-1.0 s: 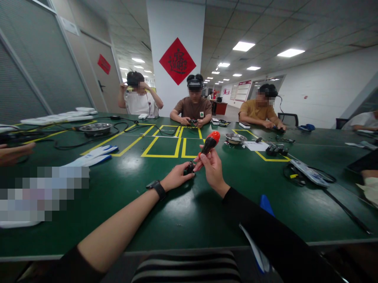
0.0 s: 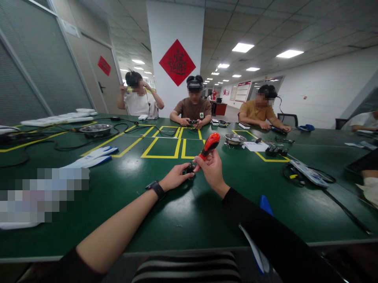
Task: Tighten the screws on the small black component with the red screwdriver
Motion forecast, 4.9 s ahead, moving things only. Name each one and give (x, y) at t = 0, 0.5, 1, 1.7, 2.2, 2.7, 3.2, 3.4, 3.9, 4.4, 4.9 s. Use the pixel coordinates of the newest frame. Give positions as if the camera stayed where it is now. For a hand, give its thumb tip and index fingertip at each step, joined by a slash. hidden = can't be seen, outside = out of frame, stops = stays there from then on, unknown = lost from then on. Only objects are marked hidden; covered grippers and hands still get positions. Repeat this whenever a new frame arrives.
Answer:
red and black screwdriver: (206, 149) (208, 151) (208, 150) (208, 149) (207, 150) (206, 148) (206, 148) (207, 148) (208, 148) (214, 155) (210, 148)
right hand: (198, 158)/(204, 153) (199, 156)/(205, 151) (199, 157)/(206, 153) (197, 158)/(207, 152) (199, 156)/(205, 153) (202, 156)/(204, 152) (202, 156)/(205, 152) (202, 156)/(206, 152) (209, 153)/(207, 150) (204, 154)/(204, 154) (206, 154)/(206, 145)

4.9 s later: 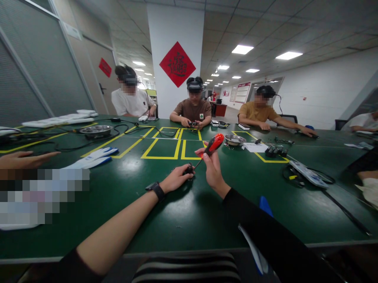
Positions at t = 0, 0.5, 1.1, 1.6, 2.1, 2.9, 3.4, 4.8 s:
red and black screwdriver: (210, 149) (210, 151) (210, 154) (211, 154) (209, 155) (208, 156) (224, 153) (217, 154)
small black component: (189, 171) (189, 170) (189, 171) (189, 171) (188, 172) (188, 171) (189, 171) (133, 151)
left hand: (192, 175)/(196, 170) (193, 175)/(197, 170) (193, 175)/(196, 171) (193, 175)/(196, 171) (193, 175)/(196, 170) (193, 175)/(194, 174) (194, 179)/(195, 164) (136, 154)/(133, 154)
right hand: (206, 155)/(205, 146) (207, 157)/(207, 146) (204, 158)/(205, 151) (202, 157)/(205, 153) (200, 157)/(199, 154) (199, 159)/(202, 151) (224, 152)/(222, 150) (211, 156)/(212, 154)

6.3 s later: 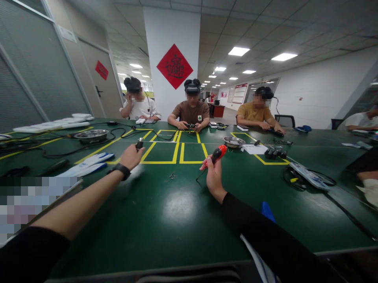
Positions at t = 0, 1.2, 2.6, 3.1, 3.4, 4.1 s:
red and black screwdriver: (214, 157) (210, 159) (206, 165) (206, 165) (207, 166) (198, 182)
small black component: (139, 145) (189, 179) stops
left hand: (145, 151)/(142, 151) (195, 186)/(193, 176) (176, 176)/(175, 172) (177, 174)/(176, 173) (174, 171)/(174, 173) (183, 174)/(183, 173)
right hand: (210, 159)/(209, 159) (205, 159)/(206, 162) (204, 163)/(205, 163) (205, 163)/(206, 163) (206, 162)/(206, 162) (201, 179)/(194, 179)

